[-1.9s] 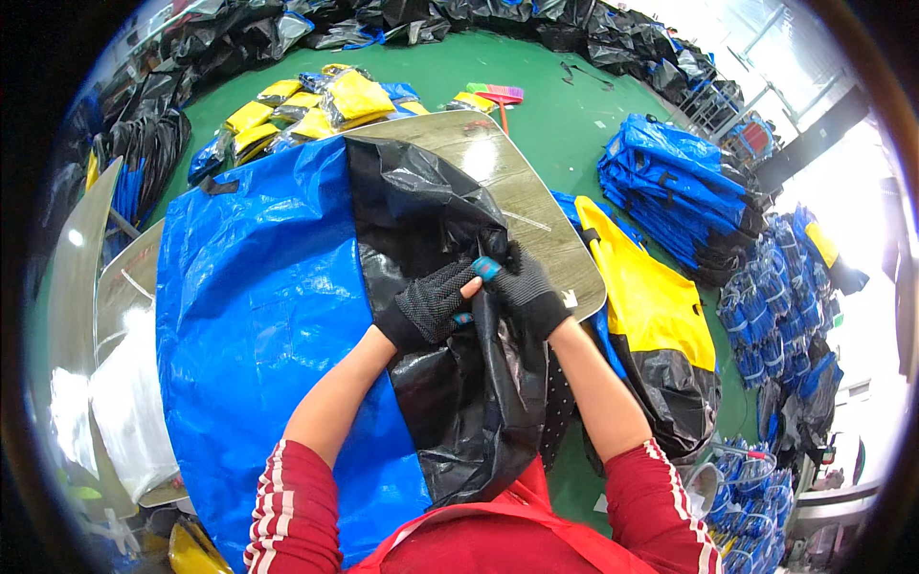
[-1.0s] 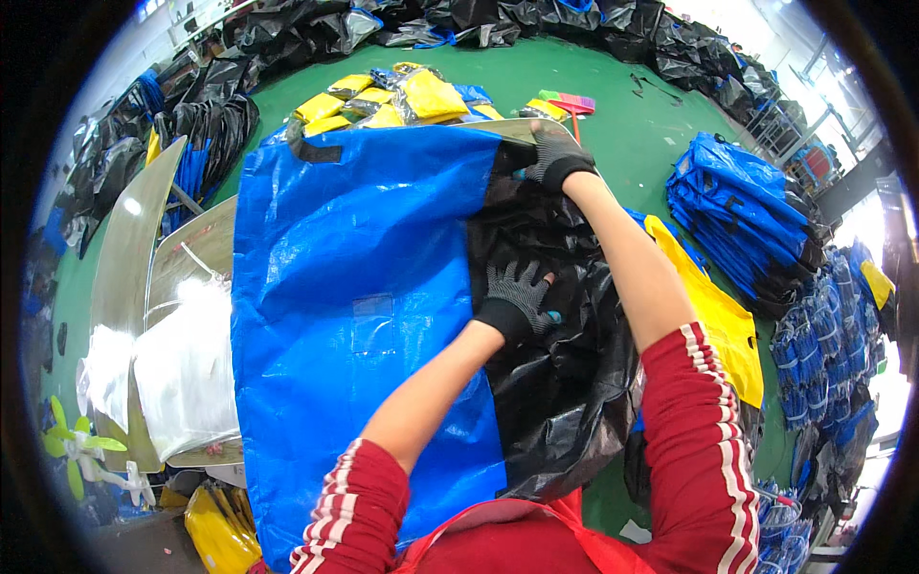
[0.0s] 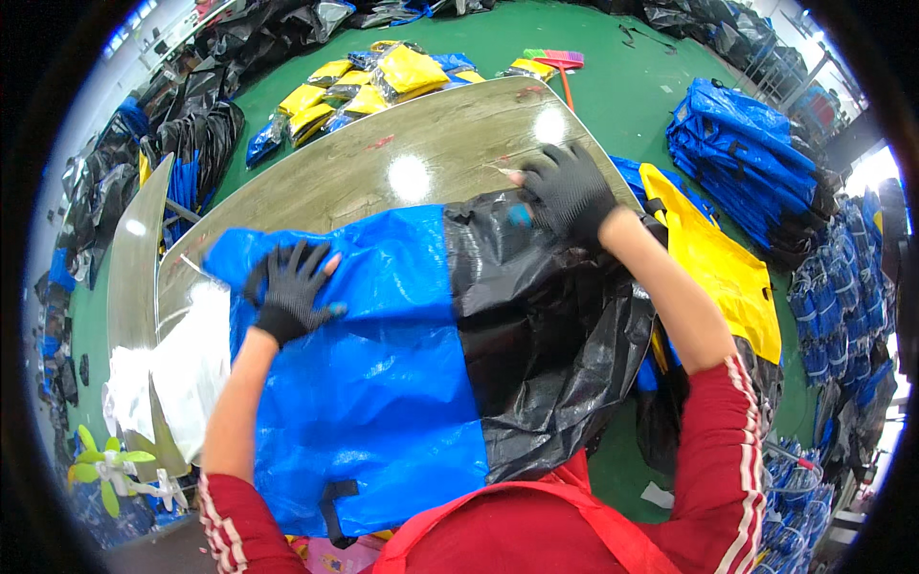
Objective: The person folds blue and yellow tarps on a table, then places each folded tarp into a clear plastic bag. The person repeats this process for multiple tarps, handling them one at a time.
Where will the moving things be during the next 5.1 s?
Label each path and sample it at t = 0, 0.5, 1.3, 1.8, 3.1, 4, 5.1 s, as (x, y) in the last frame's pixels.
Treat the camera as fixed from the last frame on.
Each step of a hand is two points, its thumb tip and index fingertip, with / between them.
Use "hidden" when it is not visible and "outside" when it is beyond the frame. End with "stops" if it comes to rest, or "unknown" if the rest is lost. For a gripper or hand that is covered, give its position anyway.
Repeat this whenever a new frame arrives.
blue and black tarp: (424, 352) (420, 357) (434, 365) (456, 332) (419, 315) (442, 300) (447, 293)
left hand: (343, 308)/(335, 258) (303, 284)/(272, 257) (463, 318)/(481, 273) (489, 271)/(483, 219) (380, 337)/(377, 305) (504, 341)/(533, 318) (278, 326)/(261, 324)
right hand: (511, 220)/(512, 175) (530, 294)/(530, 248) (559, 438)/(538, 376) (629, 325)/(611, 304) (554, 267)/(557, 239) (509, 265)/(514, 257) (531, 224)/(555, 228)

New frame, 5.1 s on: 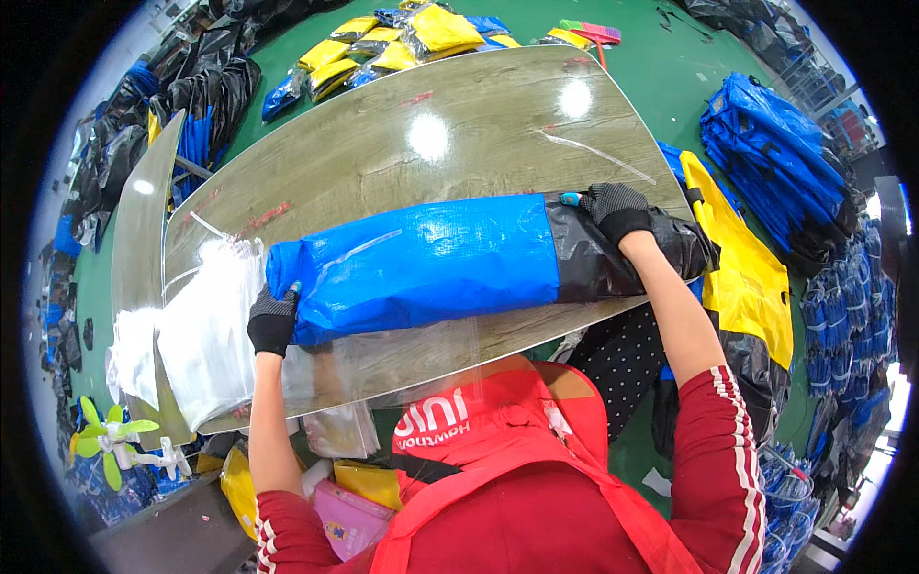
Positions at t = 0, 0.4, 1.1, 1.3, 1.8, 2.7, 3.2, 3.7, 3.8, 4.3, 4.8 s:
blue and black tarp: (481, 261) (492, 260) (502, 255) (504, 253) (418, 276) (407, 280) (507, 255) (527, 263) (532, 272) (546, 277) (578, 325)
left hand: (295, 288)/(275, 285) (530, 264)/(518, 208) (580, 269)/(573, 209) (579, 272)/(575, 210) (354, 297)/(352, 253) (273, 306)/(277, 291) (587, 249)/(566, 226) (563, 254)/(565, 208) (576, 257)/(570, 202) (522, 261)/(532, 214) (580, 248)/(594, 241)
right hand: (573, 197)/(595, 204) (570, 197)/(590, 190) (696, 270)/(697, 255) (668, 233)/(687, 223) (445, 320)/(450, 236) (392, 292)/(391, 254) (429, 295)/(429, 269) (476, 362)/(466, 326) (467, 191)/(475, 158) (581, 137)/(553, 131) (628, 336)/(634, 316)

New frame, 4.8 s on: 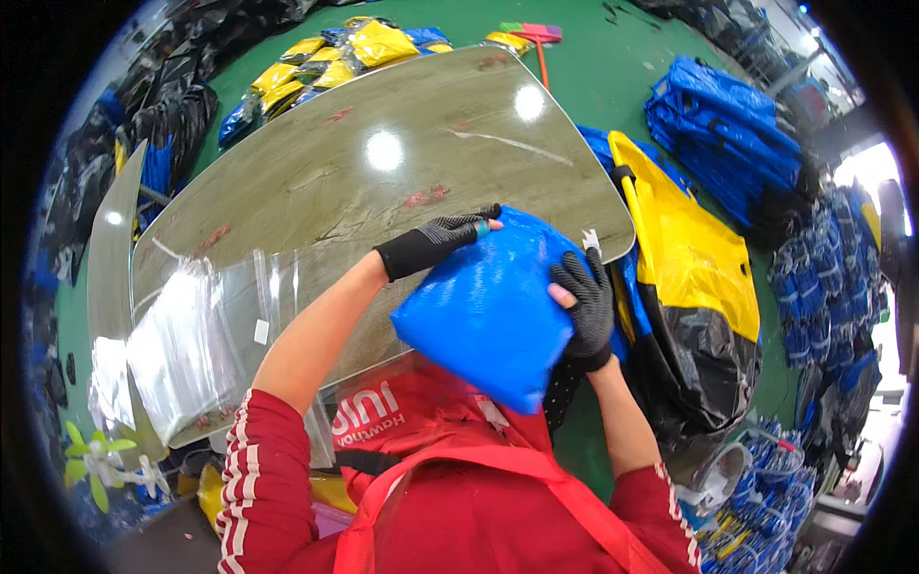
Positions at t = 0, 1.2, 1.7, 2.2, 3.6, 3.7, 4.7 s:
blue and black tarp: (488, 309) (499, 328) (482, 328) (394, 380) (444, 351) (446, 349) (382, 389)
clear plastic bag: (273, 327) (313, 280) (310, 279) (295, 269) (289, 285) (289, 283) (315, 280)
left hand: (478, 232)/(500, 226) (375, 300)/(367, 298) (371, 294)/(370, 290) (337, 321)/(326, 302) (339, 311)/(328, 306) (339, 308)/(329, 302) (342, 361)/(333, 336)
right hand: (545, 316)/(545, 294) (544, 307)/(536, 281) (517, 307)/(514, 282) (433, 373)/(443, 343) (484, 329)/(489, 308) (487, 324)/(491, 303) (415, 307)/(420, 311)

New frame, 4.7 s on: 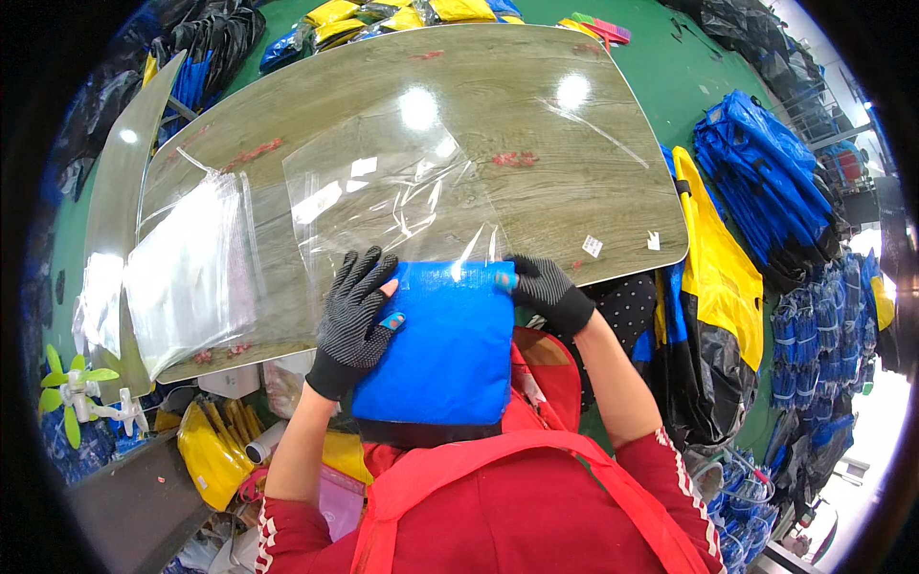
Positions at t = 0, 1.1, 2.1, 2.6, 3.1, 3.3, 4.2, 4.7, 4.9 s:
blue and black tarp: (438, 349) (465, 356) (476, 355) (491, 360) (483, 359) (478, 361) (486, 358) (469, 359) (483, 363)
clear plastic bag: (395, 215) (448, 223) (476, 265) (485, 275) (490, 302) (489, 297) (488, 299) (464, 331) (480, 338)
left hand: (395, 311)/(393, 282) (426, 383)/(418, 359) (434, 389)/(421, 362) (432, 398)/(430, 369) (429, 407)/(410, 340) (437, 442)/(426, 370) (419, 371)/(419, 342) (410, 357)/(411, 326) (430, 377)/(430, 347)
right hand: (493, 267)/(489, 273) (529, 360)/(519, 358) (529, 355)/(525, 315) (538, 397)/(534, 343) (536, 386)/(522, 338) (528, 393)/(523, 344) (546, 365)/(527, 336) (523, 377)/(522, 325) (534, 364)/(520, 330)

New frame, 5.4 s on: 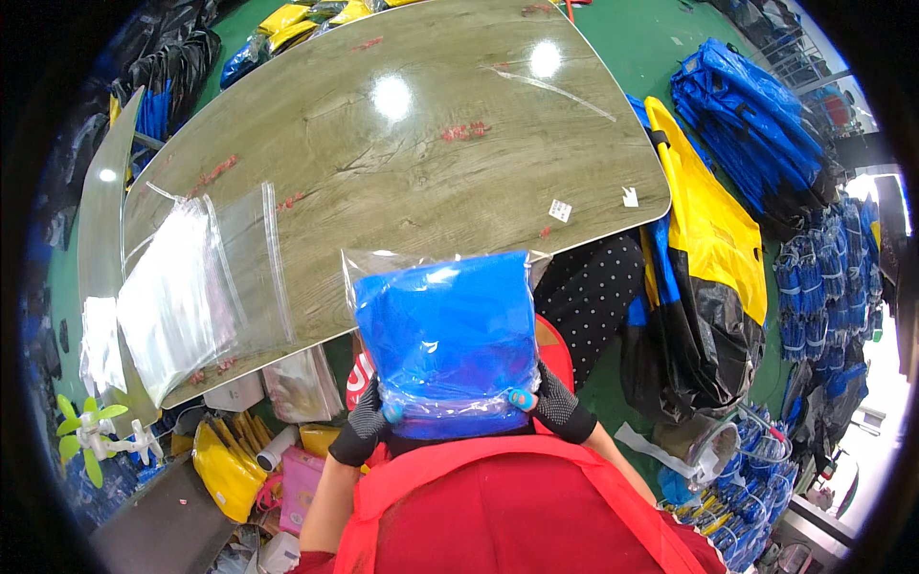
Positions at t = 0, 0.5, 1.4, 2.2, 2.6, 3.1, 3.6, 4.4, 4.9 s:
blue and black tarp: (448, 344) (444, 283) (428, 323) (438, 282) (468, 306) (431, 307) (421, 162) (444, 301) (461, 301)
clear plastic bag: (448, 337) (444, 294) (428, 331) (437, 267) (472, 291) (431, 304) (420, 154) (433, 263) (451, 266)
left hand: (405, 403)/(393, 354) (333, 264)/(317, 190) (344, 295)/(339, 287) (330, 229)/(314, 204) (365, 305)/(378, 255) (378, 312)/(353, 281) (184, 241)/(216, 186) (282, 200)/(315, 185) (295, 212)/(318, 194)
right hand: (512, 390)/(508, 333) (531, 204)/(517, 183) (506, 265)/(515, 257) (490, 106)/(486, 114) (477, 189)/(433, 185) (469, 279)/(474, 256) (622, 137)/(553, 98) (437, 113)/(440, 99) (373, 84)/(381, 70)

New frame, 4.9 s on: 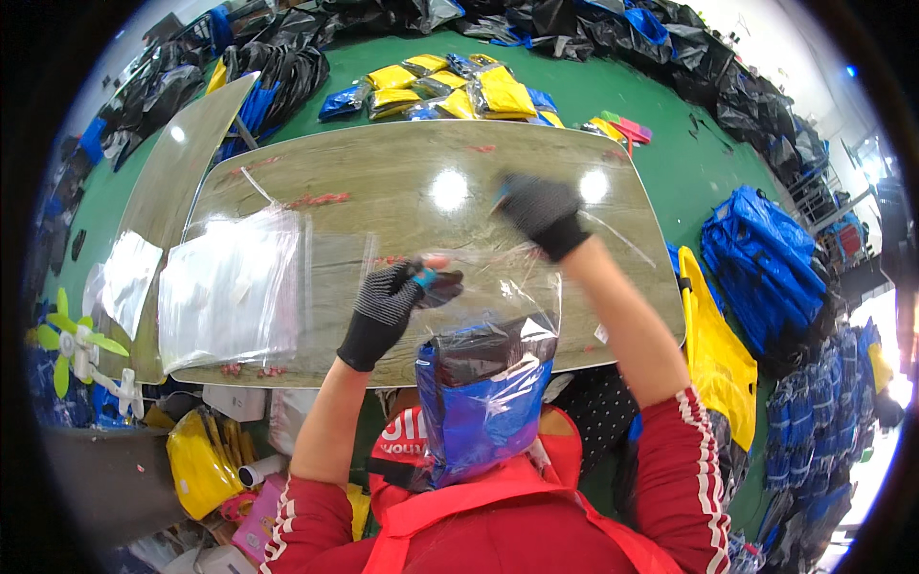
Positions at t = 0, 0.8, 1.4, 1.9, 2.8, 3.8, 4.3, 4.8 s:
blue and black tarp: (484, 395) (464, 377) (464, 367) (464, 393) (451, 63) stops
clear plastic bag: (484, 362) (469, 343) (465, 360) (464, 389) (451, 63) stops
yellow and black tarp: (721, 366) (721, 366) (721, 366) (721, 366) (721, 366) (505, 322) (488, 310) (496, 299)
thin adhesive liner strip: (495, 255) (672, 157) (580, 197) (580, 197) hidden hidden hidden hidden
left hand: (426, 271)/(443, 265) (392, 240)/(403, 246) (376, 321)/(393, 307) (429, 330)/(423, 293) (626, 313)/(627, 263) (340, 228)/(341, 222) (337, 282)/(336, 240) (549, 316)/(554, 276)
right hand: (509, 197)/(516, 187) (640, 173)/(634, 176) (550, 321)/(534, 309) (500, 341)/(498, 311) (647, 316)/(654, 308) (664, 309)/(678, 315) (672, 284)/(657, 287) (663, 294)/(659, 295)

